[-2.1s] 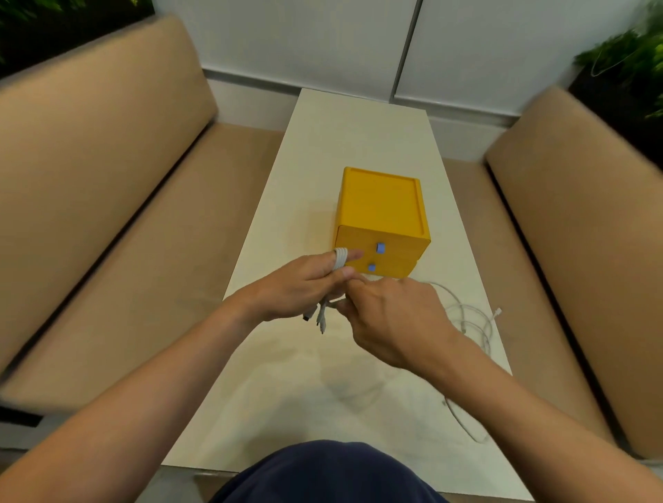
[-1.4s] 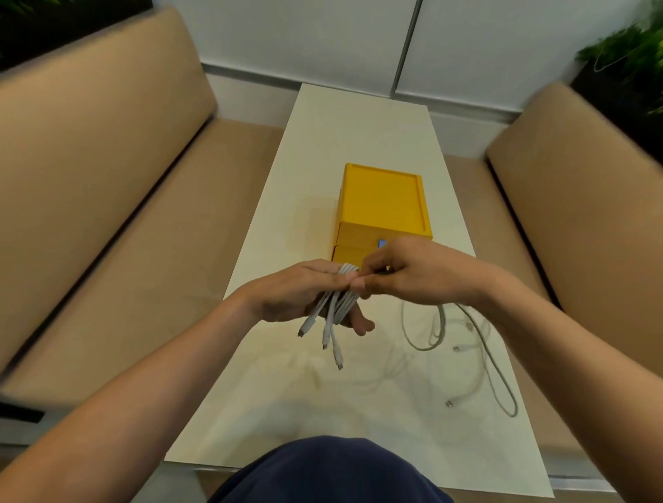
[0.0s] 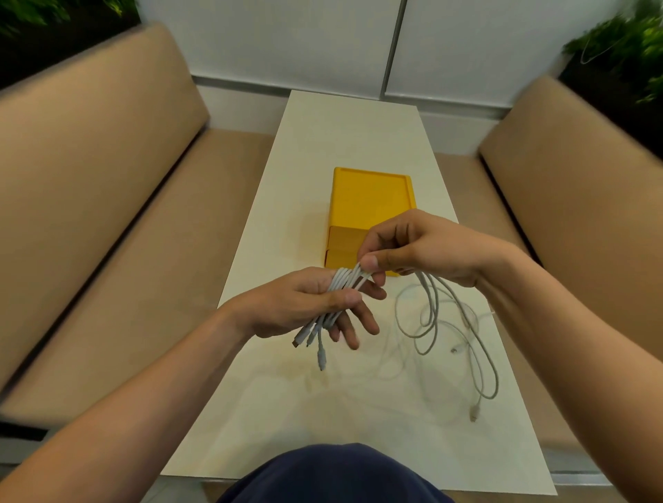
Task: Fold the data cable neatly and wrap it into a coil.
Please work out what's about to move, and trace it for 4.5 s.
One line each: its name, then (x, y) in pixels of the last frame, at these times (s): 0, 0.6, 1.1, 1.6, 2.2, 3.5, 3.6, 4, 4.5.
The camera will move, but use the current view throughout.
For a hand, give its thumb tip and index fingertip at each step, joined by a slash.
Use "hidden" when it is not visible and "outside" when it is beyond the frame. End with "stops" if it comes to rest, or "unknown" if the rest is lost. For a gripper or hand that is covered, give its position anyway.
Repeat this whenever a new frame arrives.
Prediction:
bundle of white data cables: (353, 280) (343, 287) (352, 269) (348, 269) (344, 275) (338, 279) (334, 276) (346, 278) (350, 270)
left hand: (361, 291)/(381, 295) (357, 273)/(380, 311) (351, 261)/(374, 293) (343, 245)/(330, 290) (336, 253)/(337, 281) (334, 224)/(343, 260) (333, 228)/(346, 264) (345, 243)/(372, 274) (345, 235)/(378, 244)
right hand: (364, 262)/(363, 270) (349, 272)/(356, 263) (363, 266)/(346, 255) (348, 269)/(343, 277) (352, 254)/(354, 279) (345, 230)/(349, 259) (345, 230)/(348, 261) (357, 232)/(349, 250) (361, 267)/(347, 249)

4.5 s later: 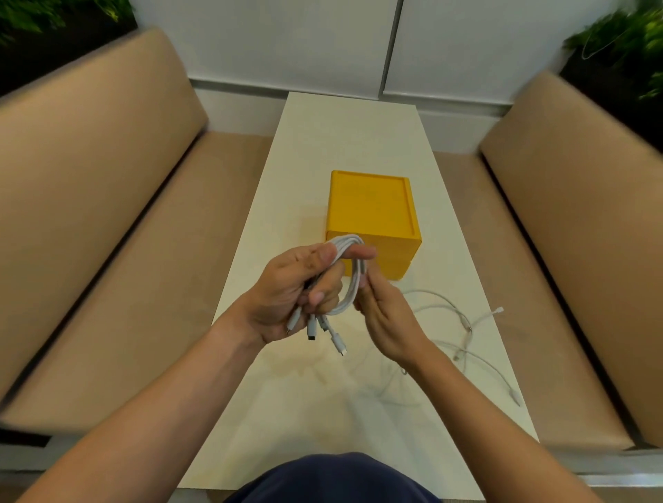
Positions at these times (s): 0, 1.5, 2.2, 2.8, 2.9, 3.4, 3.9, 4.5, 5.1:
bundle of white data cables: (345, 278) (308, 299) (335, 292) (340, 312) (342, 315) (342, 296) (331, 280) (338, 273) (333, 267)
left hand: (339, 244)/(373, 252) (319, 251)/(338, 260) (350, 274)/(354, 292) (352, 296)/(362, 304) (353, 296)/(372, 305) (339, 278)/(376, 297) (330, 250)/(361, 270) (332, 238)/(336, 271) (324, 235)/(339, 261)
right hand: (357, 275)/(343, 256) (314, 364)/(304, 356) (336, 278)/(351, 275) (354, 286)/(377, 296) (353, 285)/(379, 301) (363, 273)/(354, 271) (355, 258)/(332, 236) (340, 251)/(327, 252) (352, 243)/(344, 237)

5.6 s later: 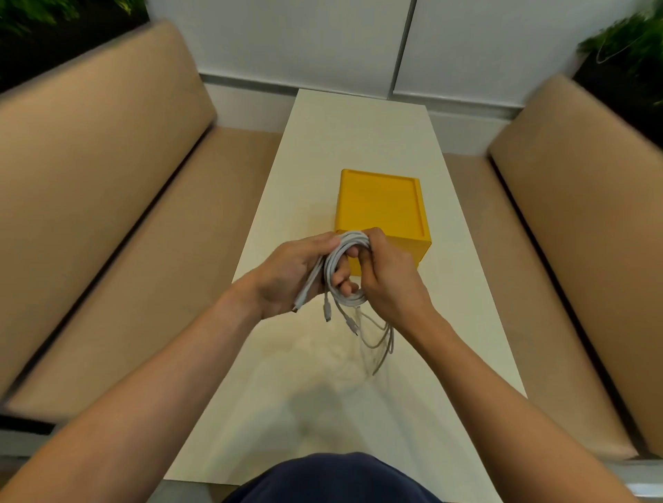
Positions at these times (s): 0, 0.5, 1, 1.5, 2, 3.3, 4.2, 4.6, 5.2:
bundle of white data cables: (342, 272) (350, 259) (345, 258) (343, 257) (343, 265) (322, 253) (344, 248) (332, 279) (336, 276)
left hand: (338, 235)/(358, 257) (342, 230)/(357, 247) (342, 210)/(356, 243) (333, 205)/(351, 243) (336, 222)/(359, 253) (324, 213)/(334, 200) (356, 244)/(352, 252) (343, 251)/(360, 281) (336, 241)/(338, 279)
right hand: (362, 245)/(358, 249) (363, 227)/(361, 234) (363, 226)/(362, 232) (355, 229)/(362, 241) (346, 241)/(333, 251) (330, 305)/(321, 275) (358, 273)/(351, 280) (359, 252)/(356, 240) (343, 295)/(334, 235)

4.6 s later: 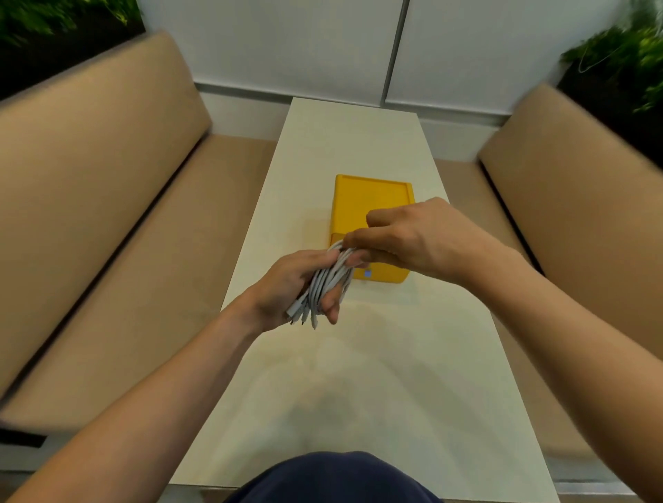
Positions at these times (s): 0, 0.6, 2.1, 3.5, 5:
bundle of white data cables: (328, 279) (332, 276) (347, 259) (341, 268) (336, 242)
left hand: (338, 252)/(355, 281) (331, 242)/(334, 279) (347, 237)/(353, 224) (344, 260)/(351, 263) (324, 202)/(337, 205)
right hand: (354, 252)/(351, 241) (339, 293)/(329, 237) (360, 241)/(363, 249) (358, 250)/(357, 252) (368, 250)/(358, 253)

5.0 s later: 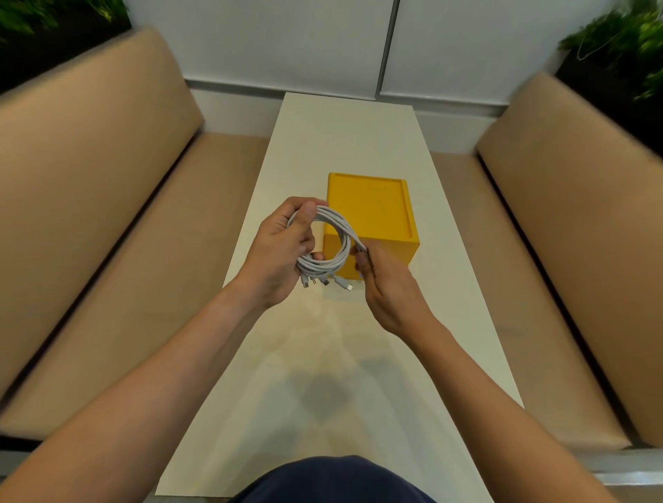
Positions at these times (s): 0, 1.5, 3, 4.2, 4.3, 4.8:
bundle of white data cables: (326, 246) (336, 258) (344, 255) stops
left hand: (313, 205)/(327, 207) (322, 230)/(336, 233) (335, 224)/(335, 246) (335, 219)/(330, 238) stops
right hand: (360, 253)/(350, 255) (371, 237)/(355, 239) (367, 248)/(350, 243) (365, 236)/(340, 244) (366, 236)/(343, 235) (363, 243)/(345, 234)

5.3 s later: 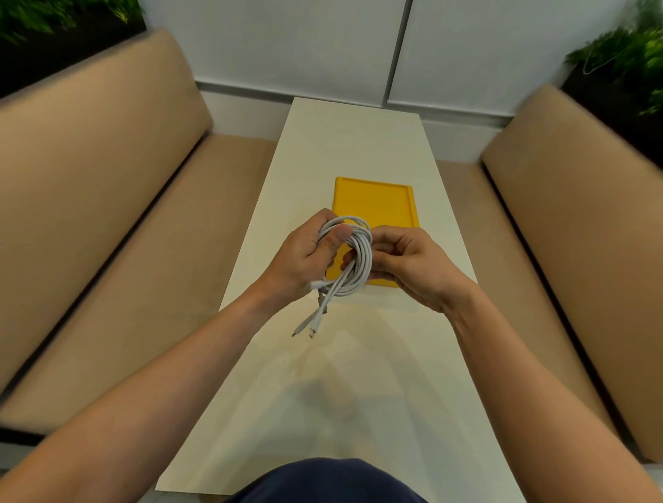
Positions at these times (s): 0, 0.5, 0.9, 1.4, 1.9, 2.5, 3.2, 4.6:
bundle of white data cables: (345, 259) (342, 254) (347, 249) (344, 256) (339, 264) (349, 261) (349, 270) (345, 281)
left hand: (346, 224)/(341, 239) (343, 218)/(340, 232) (347, 217)/(342, 224) (341, 217)/(354, 223) (339, 221)/(359, 232) (349, 241)/(350, 241) (351, 257)/(349, 268) (327, 257)/(336, 272)
right hand: (363, 253)/(350, 246) (368, 242)/(355, 240) (346, 241)/(346, 218) (342, 238)/(365, 252) (346, 241)/(367, 254) (355, 243)/(371, 263) (359, 251)/(372, 260) (347, 259)/(353, 256)

